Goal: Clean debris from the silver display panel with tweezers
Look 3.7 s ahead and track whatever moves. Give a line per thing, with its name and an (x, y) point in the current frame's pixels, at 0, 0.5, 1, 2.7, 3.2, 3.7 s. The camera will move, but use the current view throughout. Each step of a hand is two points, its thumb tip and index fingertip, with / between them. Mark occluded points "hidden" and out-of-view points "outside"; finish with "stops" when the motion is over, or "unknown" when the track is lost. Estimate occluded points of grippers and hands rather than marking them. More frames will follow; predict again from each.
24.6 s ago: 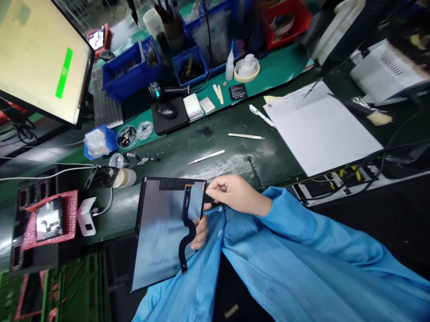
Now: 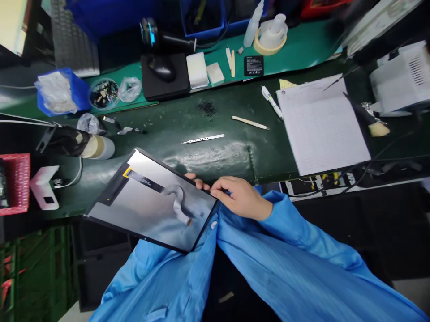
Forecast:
silver display panel with black flex cable: (153, 200) (151, 203) (150, 202) (132, 212) (137, 200) (136, 201)
metal tweezers: (204, 139) (204, 139) (204, 139) (210, 162) (203, 197) (204, 199)
left hand: (182, 207)/(190, 179) (175, 197)/(186, 180) (178, 189)/(187, 179) (141, 186)/(154, 180) (154, 176)/(168, 178) (158, 181)/(171, 179)
right hand: (213, 191)/(213, 196) (214, 190)/(214, 196) (222, 188)/(220, 191) (209, 163)/(204, 159) (212, 198)/(199, 196) (212, 198)/(202, 200)

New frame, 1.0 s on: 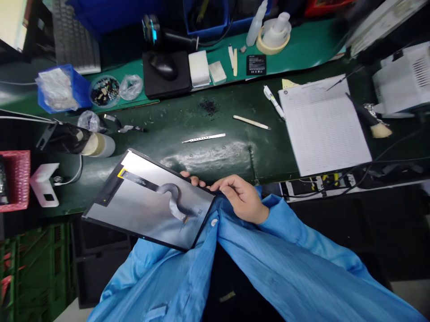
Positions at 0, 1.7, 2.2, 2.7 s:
silver display panel with black flex cable: (150, 200) (132, 209) (138, 198) (137, 199)
metal tweezers: (204, 138) (211, 161) (204, 196) (205, 198)
left hand: (179, 187)/(188, 178) (142, 184)/(155, 179) (155, 174)/(169, 176) (159, 179)/(172, 177)
right hand: (223, 187)/(221, 191) (210, 162)/(205, 158) (213, 197)/(200, 195) (213, 198)/(202, 198)

